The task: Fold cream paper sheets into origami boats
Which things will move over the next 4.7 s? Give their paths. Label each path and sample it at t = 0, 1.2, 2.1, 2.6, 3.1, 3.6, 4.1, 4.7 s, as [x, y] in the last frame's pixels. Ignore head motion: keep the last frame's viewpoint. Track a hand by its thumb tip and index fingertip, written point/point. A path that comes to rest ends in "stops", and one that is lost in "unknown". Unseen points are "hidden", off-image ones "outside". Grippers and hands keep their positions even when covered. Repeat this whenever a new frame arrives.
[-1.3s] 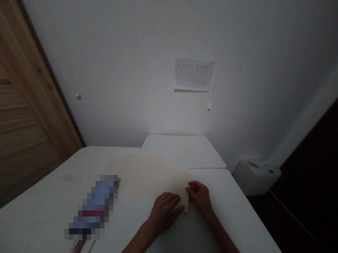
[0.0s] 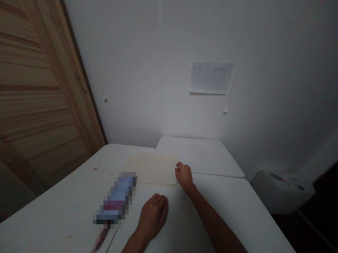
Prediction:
cream paper sheet: [154, 169] [211, 195] [211, 196] [207, 201] [199, 200] [195, 194] [196, 203] [197, 213]
left hand: [166, 204]/[167, 209] [167, 188]/[166, 179] [182, 185]/[182, 186] [182, 187]/[181, 192] [183, 187]/[181, 192] [183, 186]/[181, 190] [187, 189]/[177, 196] [190, 194]/[189, 196]
right hand: [177, 169]/[176, 167] [235, 197]/[237, 194] [240, 199]/[241, 194] [230, 199]/[233, 194] [219, 192]/[218, 188] [205, 187]/[208, 176] [200, 197]/[203, 182] [200, 193]/[200, 184]

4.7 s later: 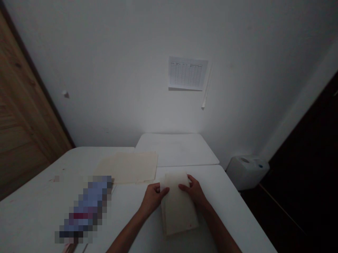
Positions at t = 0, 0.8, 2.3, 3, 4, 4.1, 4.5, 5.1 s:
cream paper sheet: [178, 204] [180, 207] [181, 208] [180, 214] [176, 215] [176, 215] [176, 214] [177, 200]
left hand: [171, 188]/[170, 190] [167, 185]/[162, 193] [166, 184]/[165, 190] [167, 185]/[165, 191] [165, 184]/[162, 191] [165, 184]/[162, 192] [164, 183]/[162, 191] [168, 188]/[164, 194]
right hand: [180, 185]/[181, 177] [180, 185]/[182, 177] [179, 187]/[182, 177] [183, 182]/[185, 175] [186, 178]/[185, 181] [187, 178]/[185, 181] [186, 179]/[184, 182] [190, 175]/[188, 177]

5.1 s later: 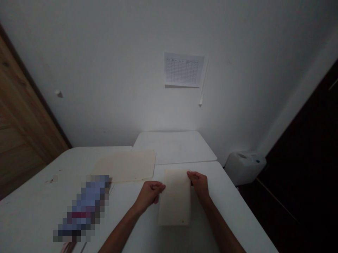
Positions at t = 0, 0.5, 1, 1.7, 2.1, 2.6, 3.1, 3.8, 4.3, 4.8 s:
cream paper sheet: [176, 197] [176, 196] [174, 193] [174, 191] [175, 189] [174, 187] [173, 184] [174, 179] [172, 176] [171, 174]
right hand: [188, 172]/[186, 174] [188, 172]/[186, 175] [188, 172]/[185, 175] [186, 174]/[184, 178] [186, 173]/[185, 176] [185, 175]/[184, 177] [185, 175]/[183, 178] [185, 175]/[184, 178] [184, 176]/[183, 180] [183, 178]/[182, 181]

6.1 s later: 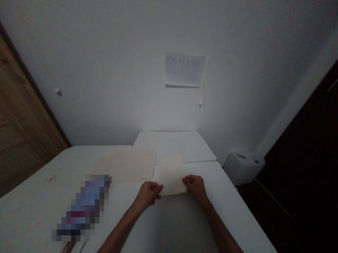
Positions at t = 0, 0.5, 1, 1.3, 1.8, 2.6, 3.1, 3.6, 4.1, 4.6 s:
cream paper sheet: [172, 175] [171, 177] [171, 178] [170, 180] [171, 181] [175, 181] [177, 183] stops
left hand: [164, 185]/[159, 196] [161, 183]/[158, 195] [162, 184]/[157, 196] [159, 189]/[155, 197] [158, 189]/[155, 196] [163, 201]/[166, 194] [166, 198]/[166, 187] [167, 200]/[170, 187] [169, 201]/[169, 186] [170, 204]/[168, 184]
right hand: [183, 179]/[184, 179] [183, 178]/[184, 175] [183, 181]/[183, 181] [183, 185]/[182, 185] [182, 192]/[179, 192] [184, 198]/[179, 195] [181, 209]/[174, 200] [181, 209]/[174, 200] [180, 210]/[172, 201] [181, 206]/[175, 200]

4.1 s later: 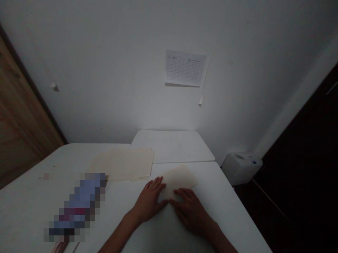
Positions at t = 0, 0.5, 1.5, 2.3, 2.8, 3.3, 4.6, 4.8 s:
cream paper sheet: [175, 183] [175, 184] [175, 187] [173, 190] [177, 189] [178, 194] [170, 184] [170, 185]
left hand: [166, 201]/[166, 186] [167, 203]/[166, 183] [164, 207]/[167, 186] [165, 199]/[167, 182] [166, 199]/[165, 183] [167, 197]/[165, 190] [162, 180]/[159, 186] [161, 180]/[159, 186]
right hand: [178, 210]/[170, 201] [179, 206]/[173, 200] [193, 188]/[189, 179] [176, 187]/[177, 174] [194, 175]/[195, 167] [189, 180]/[190, 171] [181, 176]/[179, 174] [182, 179]/[182, 179]

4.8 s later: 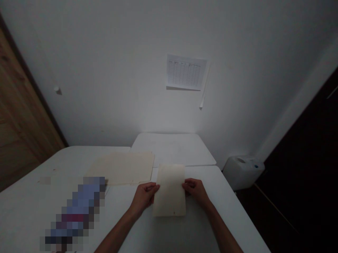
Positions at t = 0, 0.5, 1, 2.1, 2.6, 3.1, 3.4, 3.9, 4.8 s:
cream paper sheet: [170, 190] [171, 193] [172, 200] [174, 192] [177, 206] [177, 206] [177, 207] [177, 208] [177, 210]
left hand: [161, 185]/[159, 190] [159, 187]/[157, 187] [157, 187]/[160, 187] [163, 186]/[163, 195] [168, 193]/[165, 205] [167, 192]/[166, 202] [167, 192]/[165, 203] stops
right hand: [183, 184]/[182, 184] [183, 187]/[183, 188] [183, 188]/[183, 187] [179, 185]/[178, 178] [176, 189]/[177, 180] [175, 191]/[176, 180] [174, 192]/[176, 181] stops

